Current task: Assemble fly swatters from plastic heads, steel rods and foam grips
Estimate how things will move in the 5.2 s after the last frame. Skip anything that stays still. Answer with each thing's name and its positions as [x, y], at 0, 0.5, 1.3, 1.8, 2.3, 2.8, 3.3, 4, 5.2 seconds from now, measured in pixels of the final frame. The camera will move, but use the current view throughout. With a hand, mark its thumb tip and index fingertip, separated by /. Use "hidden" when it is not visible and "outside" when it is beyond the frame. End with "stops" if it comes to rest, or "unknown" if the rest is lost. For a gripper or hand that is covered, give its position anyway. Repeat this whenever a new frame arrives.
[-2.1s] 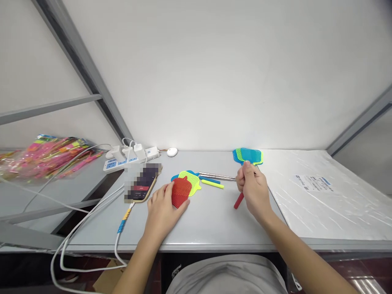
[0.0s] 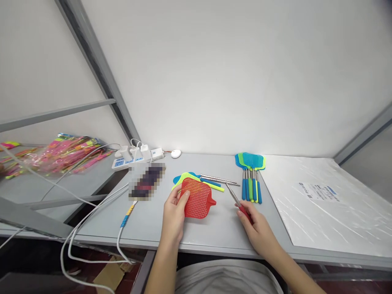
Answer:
red plastic swatter head: [197, 198] [193, 197] [192, 199] [193, 197] [193, 198] [193, 198] [194, 199] [200, 200] [199, 190]
telescopic rod with red grip: [239, 203] [236, 211] [235, 212] [237, 211] [238, 212] [237, 211] [237, 213] [241, 213] [241, 212]
left hand: [188, 190]/[187, 183] [187, 194]/[180, 185] [184, 196]/[179, 186] [182, 196]/[179, 187] [183, 196]/[178, 186] [184, 195]/[177, 185] [186, 195]/[180, 184] [198, 200]/[189, 184] [215, 197]/[217, 198]
right hand: [239, 212]/[235, 205] [239, 216]/[231, 208] [239, 216]/[231, 209] [241, 217]/[235, 210] [242, 217]/[235, 212] [242, 216]/[234, 210] [242, 216]/[234, 212] [244, 216]/[238, 215] [242, 217]/[237, 214]

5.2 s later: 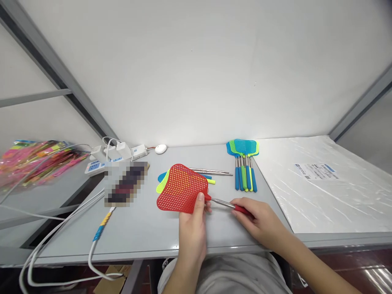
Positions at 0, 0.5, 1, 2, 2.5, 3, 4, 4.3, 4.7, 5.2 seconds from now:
red plastic swatter head: [183, 189] [182, 190] [173, 190] [171, 193] [198, 198] [199, 196] [146, 200] [156, 197] [128, 198] [127, 194]
telescopic rod with red grip: [234, 207] [233, 205] [224, 205] [227, 210] [236, 215] [248, 221] [220, 209] [225, 209] [216, 207] [218, 206]
left hand: [201, 194]/[205, 194] [199, 194]/[203, 195] [190, 194]/[194, 194] [191, 197]/[198, 195] [223, 210]/[224, 202] [222, 210]/[223, 203] [182, 204]/[180, 201] [202, 203]/[205, 198] [177, 203]/[183, 198] [191, 202]/[199, 199]
right hand: [236, 212]/[231, 208] [236, 210]/[231, 205] [237, 205]/[235, 215] [232, 212]/[234, 221] [231, 215]/[230, 220] [228, 214]/[235, 229] [212, 211]/[206, 207] [217, 209]/[212, 205] [219, 211]/[223, 215] [222, 208]/[221, 206]

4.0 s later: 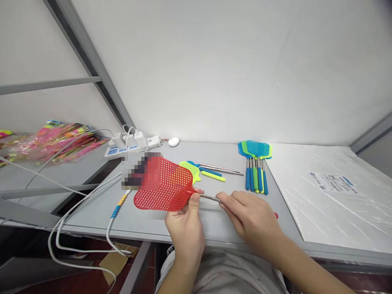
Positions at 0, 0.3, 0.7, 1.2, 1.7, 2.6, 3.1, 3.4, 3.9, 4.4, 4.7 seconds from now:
red plastic swatter head: [164, 185] [172, 184] [148, 181] [147, 178] [132, 179] [98, 182] [81, 152] [72, 155] [95, 169] [69, 164] [121, 173]
telescopic rod with red grip: [233, 204] [236, 204] [228, 202] [230, 201] [228, 207] [214, 198] [217, 189] [220, 185] [239, 190] [221, 189] [265, 197]
left hand: [197, 194]/[194, 191] [215, 196]/[217, 192] [192, 192]/[197, 189] [205, 193]/[211, 192] [188, 195]/[195, 195] [210, 195]/[222, 197] [194, 178]/[202, 184] [163, 167]/[171, 172] [186, 177]/[199, 181] [170, 176]/[184, 179] [210, 184]/[224, 185]
right hand: [225, 205]/[218, 200] [229, 204]/[223, 200] [232, 206]/[233, 211] [234, 203]/[232, 202] [229, 211]/[236, 217] [232, 203]/[236, 207] [255, 200]/[258, 204] [290, 201]/[298, 206] [265, 194]/[271, 199] [282, 197]/[290, 203] [255, 199]/[270, 204]

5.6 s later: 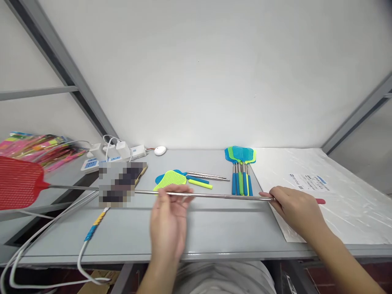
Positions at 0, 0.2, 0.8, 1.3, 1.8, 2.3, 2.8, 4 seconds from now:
red plastic swatter head: [17, 183] [68, 176] [56, 168] [79, 181] [135, 193] [160, 185] [142, 185] [130, 186]
telescopic rod with red grip: [193, 194] [209, 194] [208, 196] [222, 193] [265, 198] [279, 204] [261, 196] [240, 192]
left hand: [159, 187]/[175, 187] [207, 190]/[218, 192] [217, 193]/[226, 194] [159, 183]/[170, 184] [172, 189]/[184, 188] [170, 192]/[174, 190] [155, 188]/[162, 186] [150, 190]/[155, 186]
right hand: [267, 194]/[280, 204] [263, 198]/[278, 207] [256, 200]/[263, 211] [258, 191]/[267, 202] [236, 196]/[249, 202] [234, 199]/[237, 200] [240, 198]/[245, 197] [252, 198]/[255, 198]

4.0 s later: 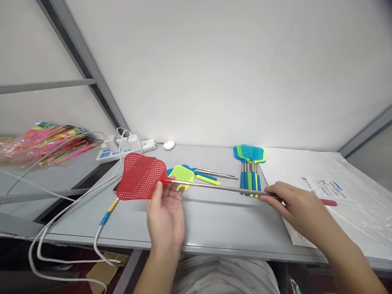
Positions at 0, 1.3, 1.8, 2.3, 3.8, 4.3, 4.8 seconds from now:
red plastic swatter head: [142, 177] [166, 191] [175, 165] [188, 153] [248, 150] stops
telescopic rod with red grip: [250, 191] [224, 207] [224, 202] [227, 196] [253, 179] [250, 170] [250, 170]
left hand: [161, 182]/[166, 179] [180, 188]/[192, 186] [191, 174]/[205, 174] [202, 163]/[214, 165] [254, 165]/[248, 171] [253, 162]/[248, 166] [229, 188]/[223, 191]
right hand: [262, 198]/[265, 199] [241, 213]/[246, 220] [237, 205]/[237, 226] [239, 199]/[237, 221] [261, 188]/[262, 198] [260, 188]/[261, 197] [252, 198]/[250, 205]

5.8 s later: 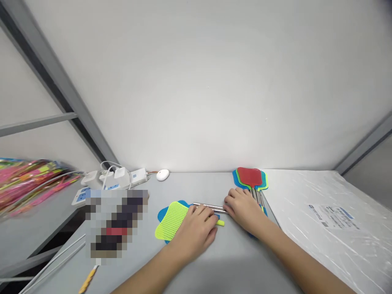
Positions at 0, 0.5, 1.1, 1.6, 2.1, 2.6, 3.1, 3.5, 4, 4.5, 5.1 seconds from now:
neon yellow foam grip: [217, 221] [220, 219] [214, 220] [197, 209] [200, 211] [202, 217] [201, 218] [200, 219] [207, 218] [205, 220] [176, 196]
steel rod: [214, 207] [219, 205] [224, 198] [232, 195] [238, 196] [237, 199] [226, 212] [224, 221] [224, 221] [220, 216] [183, 188]
left hand: [215, 228]/[217, 226] [215, 224]/[219, 225] [209, 228]/[212, 225] [200, 212]/[199, 215] [203, 215]/[205, 213] [206, 222]/[208, 223] [204, 226]/[209, 220] [183, 204]/[196, 207] [194, 211]/[201, 216] [208, 225]/[205, 231] [185, 203]/[173, 207]
right hand: [226, 204]/[229, 207] [229, 210]/[226, 211] [233, 204]/[230, 208] [253, 188]/[251, 193] [256, 186]/[254, 193] [255, 187]/[252, 192] [231, 217]/[230, 217] [230, 227]/[226, 232] [224, 230]/[226, 235] [226, 221]/[223, 201] [216, 235]/[215, 223]

